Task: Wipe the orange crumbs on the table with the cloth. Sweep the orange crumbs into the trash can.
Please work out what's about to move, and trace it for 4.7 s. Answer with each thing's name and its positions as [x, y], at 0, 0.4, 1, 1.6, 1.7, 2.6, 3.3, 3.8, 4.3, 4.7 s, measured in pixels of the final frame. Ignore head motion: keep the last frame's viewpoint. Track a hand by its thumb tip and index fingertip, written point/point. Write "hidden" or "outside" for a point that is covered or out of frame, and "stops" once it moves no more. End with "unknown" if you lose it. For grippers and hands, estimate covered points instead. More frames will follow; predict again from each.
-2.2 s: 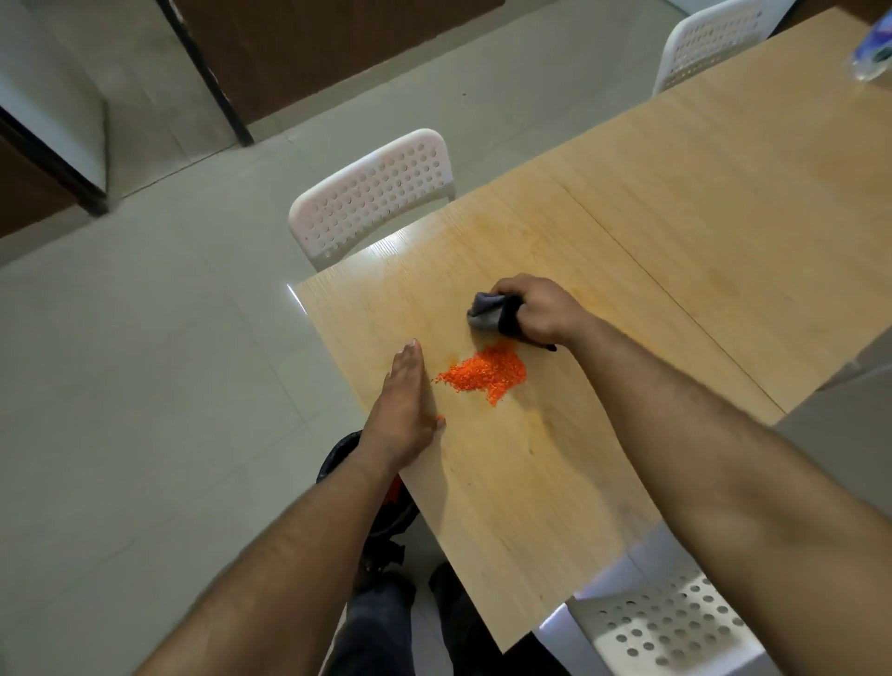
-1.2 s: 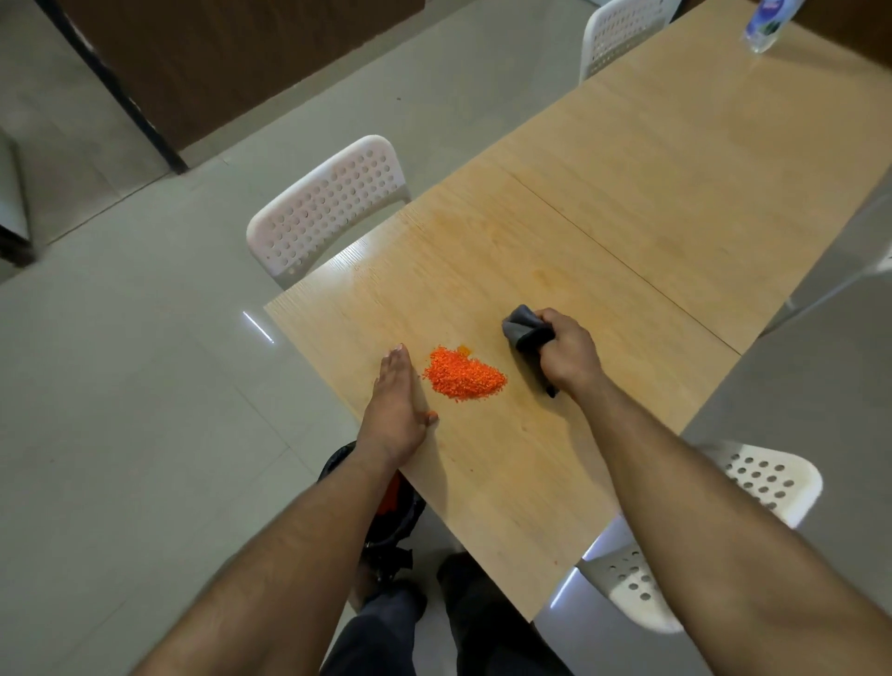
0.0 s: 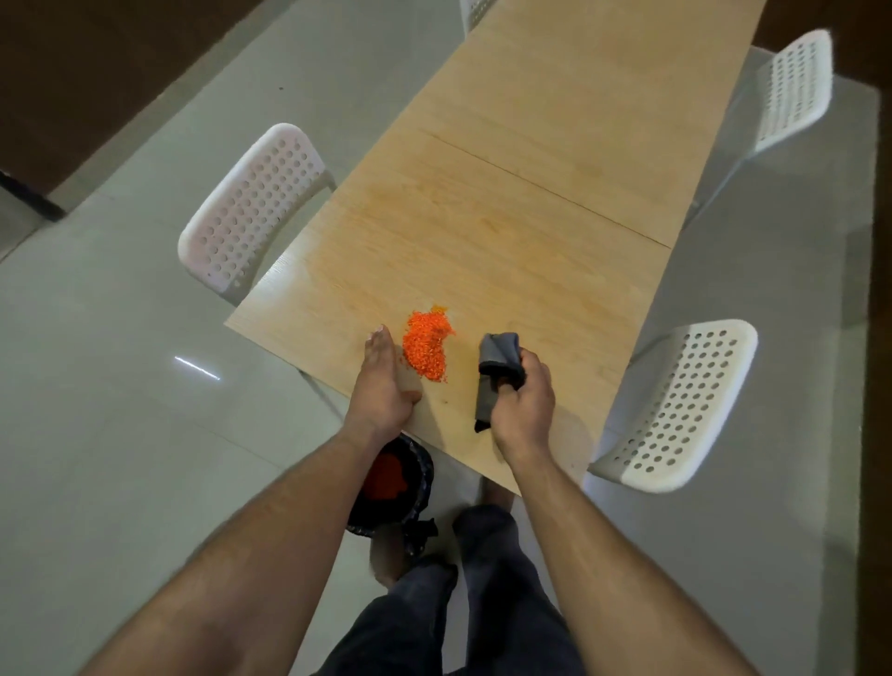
grey and green cloth: [496, 368] [455, 381] [580, 446] [479, 396] [496, 391] [482, 317] [435, 411] [351, 491] [380, 482] [398, 480]
left hand: [414, 394]/[376, 328] [415, 396]/[379, 332] [494, 439]/[415, 354] [456, 435]/[391, 350] [452, 427]/[380, 343] [399, 394]/[352, 325] [363, 422]/[344, 396] [352, 507]/[342, 504] [361, 494]/[367, 495] [364, 482]/[380, 485]
right hand: [508, 382]/[515, 350] [460, 398]/[476, 370] [585, 464]/[603, 437] [487, 415]/[497, 384] [501, 410]/[513, 379] [495, 321]/[499, 306] [451, 400]/[439, 394] [347, 495]/[345, 487] [373, 487]/[379, 477] [396, 480]/[396, 471]

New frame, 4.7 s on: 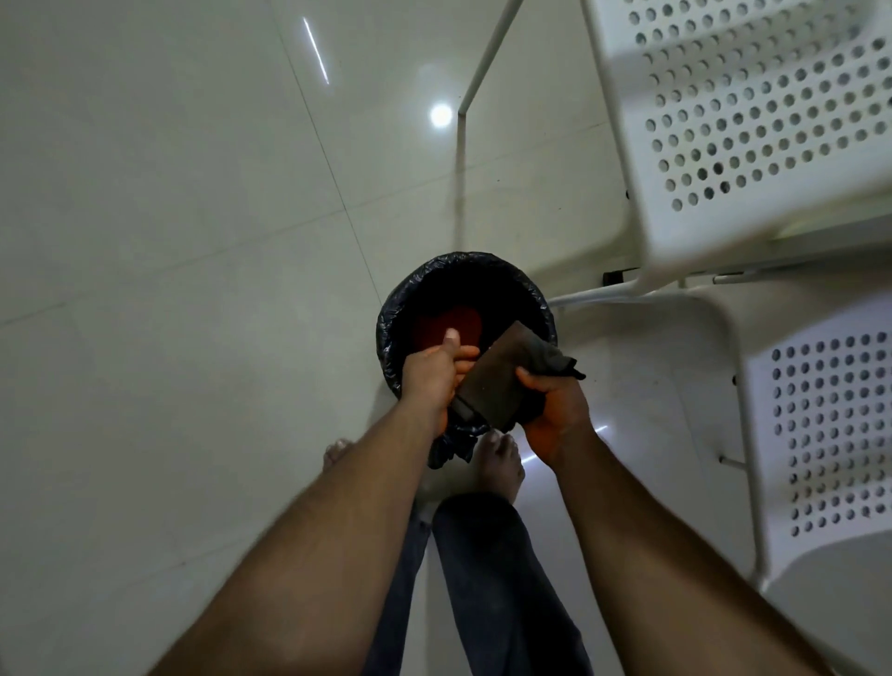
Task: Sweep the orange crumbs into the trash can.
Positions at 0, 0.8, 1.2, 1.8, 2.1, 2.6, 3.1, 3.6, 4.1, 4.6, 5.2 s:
grey and green cloth: [509, 375] [514, 365] [519, 382] [511, 405] [507, 403] [512, 446] hidden hidden hidden hidden hidden
black-lined trash can: [466, 334] [466, 334] [466, 334] [466, 334] [469, 333] [440, 379] [485, 383] [639, 332] [673, 350] [675, 354] [660, 318]
left hand: [463, 334]/[478, 357] [496, 384]/[479, 366] [436, 377]/[445, 362] [425, 398]/[432, 368] [425, 387]/[404, 373] [383, 451]/[360, 441] [352, 674]/[274, 638] outside/[658, 622] outside/[799, 627] outside/[835, 648] [888, 640]/[790, 569]
right hand: [514, 377]/[512, 358] [512, 368]/[513, 357] [519, 381]/[528, 368] [512, 401]/[525, 383] [510, 403]/[516, 380] [506, 446]/[518, 405] unknown

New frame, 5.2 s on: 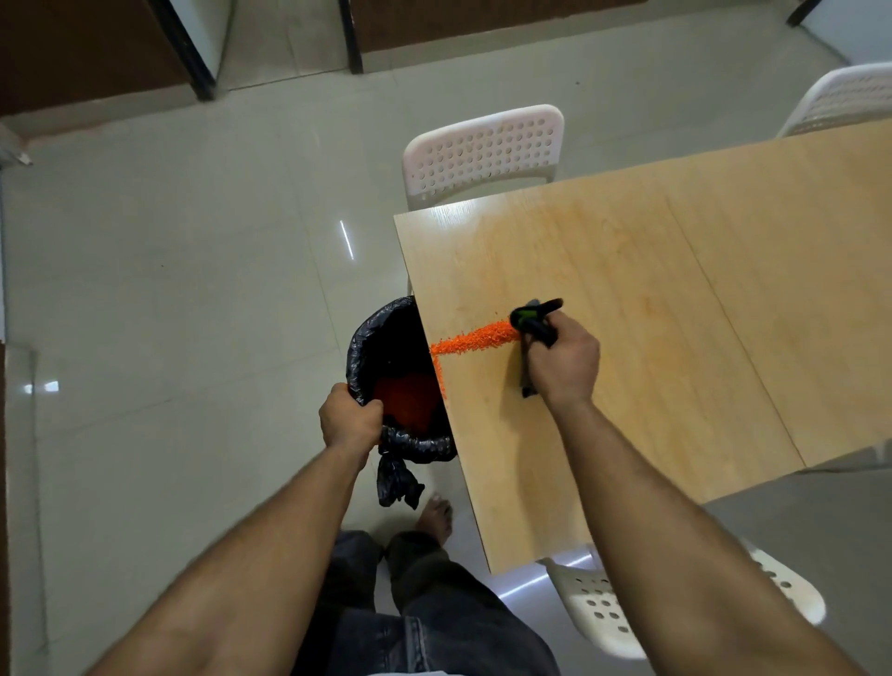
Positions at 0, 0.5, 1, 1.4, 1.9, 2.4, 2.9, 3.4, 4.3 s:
grey and green cloth: [531, 332] [509, 332] [433, 362] [519, 300] [461, 304] [444, 327] [530, 251] [417, 323] [404, 385]
pile of orange crumbs: [475, 339] [469, 342] [453, 334] [461, 330] [447, 335] hidden hidden hidden hidden
black-lined trash can: [400, 379] [402, 376] [398, 375] [396, 365] [395, 359] [395, 366] [396, 351] [396, 358] [389, 388]
left hand: [372, 408]/[363, 401] [378, 405]/[370, 395] [375, 404]/[364, 396] [369, 392]/[361, 385] [367, 386]/[360, 378] [367, 391]/[359, 382] [370, 374]/[364, 364] [369, 382]/[362, 371] [345, 418]/[338, 406]
right hand: [534, 339]/[533, 319] [519, 344]/[511, 318] [440, 379]/[430, 360] [524, 303]/[523, 285] [476, 320]/[461, 296] [450, 339]/[439, 316] [543, 264]/[538, 235] [437, 339]/[419, 321] [412, 402]/[408, 382]

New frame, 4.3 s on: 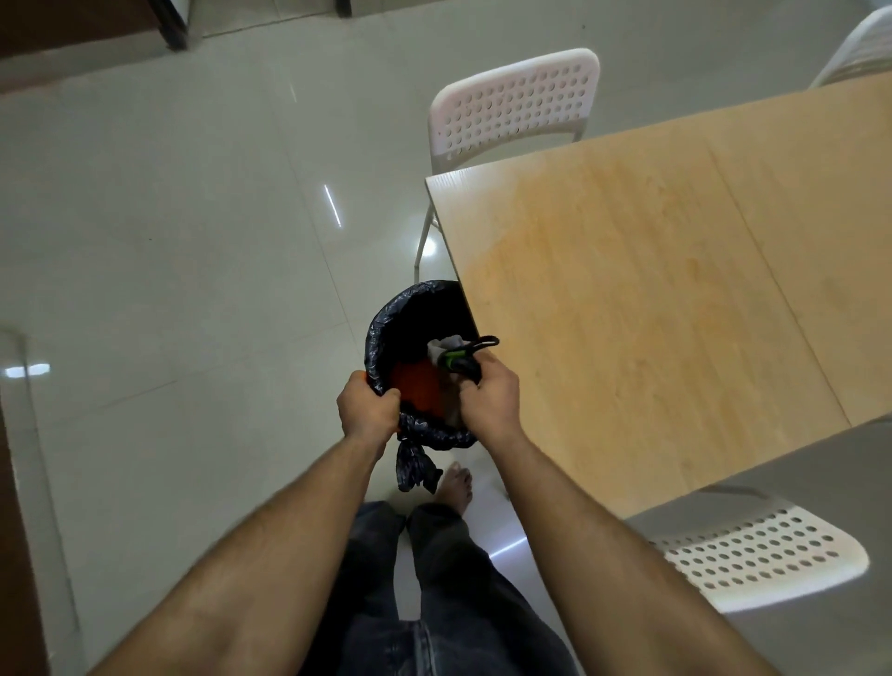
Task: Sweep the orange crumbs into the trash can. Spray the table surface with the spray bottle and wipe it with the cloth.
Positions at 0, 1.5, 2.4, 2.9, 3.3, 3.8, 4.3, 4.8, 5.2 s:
grey and green cloth: [454, 362] [427, 396] [386, 359] [355, 235] [372, 100] [442, 1] outside outside outside
black-lined trash can: [426, 364] [414, 384] [414, 384] [414, 384] [414, 384] [414, 384] [414, 384] hidden hidden
left hand: [390, 397]/[383, 386] [402, 364]/[407, 369] [357, 343]/[354, 330] [339, 230]/[329, 192] [371, 48]/[381, 30] outside outside outside outside
right hand: [464, 379]/[458, 359] [420, 387]/[428, 378] [381, 354]/[387, 342] [356, 234]/[356, 222] [371, 57]/[394, 42] outside outside outside outside

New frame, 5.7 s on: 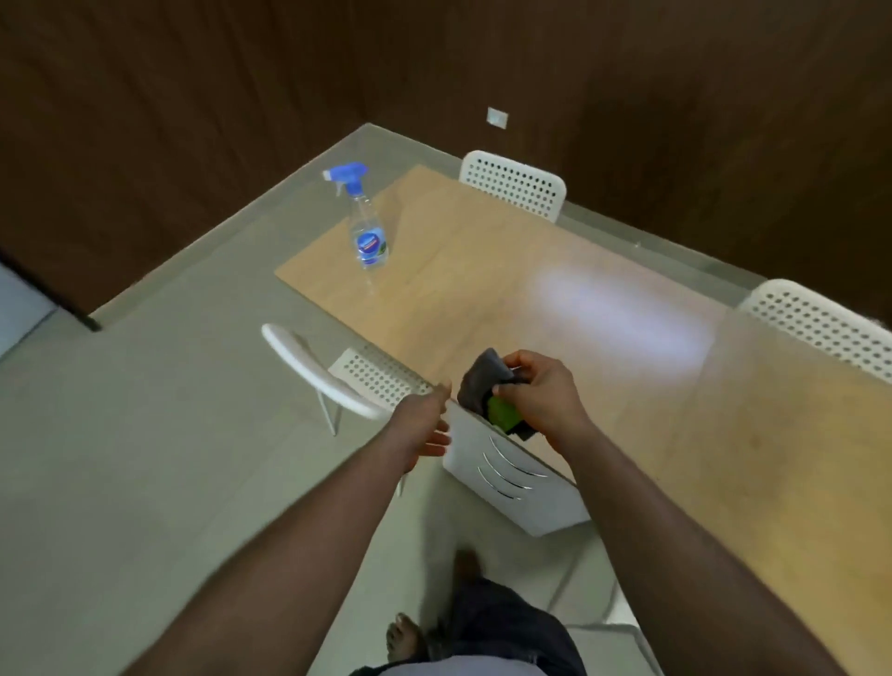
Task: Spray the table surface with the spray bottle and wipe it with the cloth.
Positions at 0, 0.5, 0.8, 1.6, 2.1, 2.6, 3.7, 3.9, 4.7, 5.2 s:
grey and green cloth: [492, 393] [470, 361] [493, 370] [479, 364] [512, 360] stops
clear spray bottle with blue nozzle: [364, 226] [364, 226] [364, 226] [364, 226] [364, 226] [362, 220] [395, 211] [399, 205] [452, 234] [490, 267]
left hand: [451, 383]/[447, 415] [452, 339]/[473, 327] [469, 346]/[487, 337] [426, 346]/[426, 335] [347, 289]/[346, 281] [336, 250]/[345, 235] [398, 216]/[411, 182] [398, 220]/[413, 188] [434, 229]/[460, 205] [453, 249]/[477, 219]
right hand: [500, 390]/[497, 374] [501, 332]/[495, 351] [501, 335]/[507, 337] [475, 325]/[505, 308] [372, 246]/[390, 234] [345, 202]/[362, 192] [396, 157]/[398, 165] [399, 154]/[400, 158] [468, 177]/[469, 185] [517, 207]/[517, 218]

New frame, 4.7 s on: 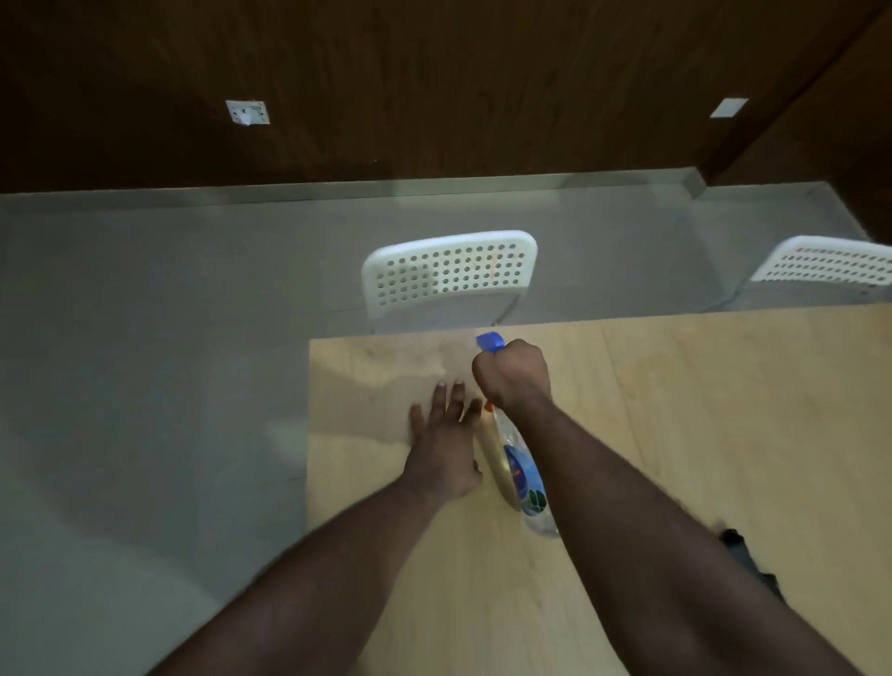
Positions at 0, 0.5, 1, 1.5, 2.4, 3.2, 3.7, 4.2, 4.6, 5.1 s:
clear spray bottle with blue nozzle: [519, 457] [616, 471] [674, 591] outside outside outside [450, 510] [578, 528] [496, 600] [633, 670]
left hand: [477, 465]/[478, 392] [530, 474]/[514, 394] [564, 541]/[550, 475] outside/[578, 613] outside [380, 647]/[324, 575] [403, 517]/[365, 447] [473, 527]/[437, 447] [451, 572]/[394, 492] [518, 652]/[465, 547]
right hand: [490, 360]/[495, 368] [612, 371]/[610, 380] [664, 485]/[660, 488] outside outside [356, 614]/[367, 613] [385, 416]/[398, 426] [548, 432]/[553, 439] [434, 508]/[445, 522] [615, 556]/[607, 559]

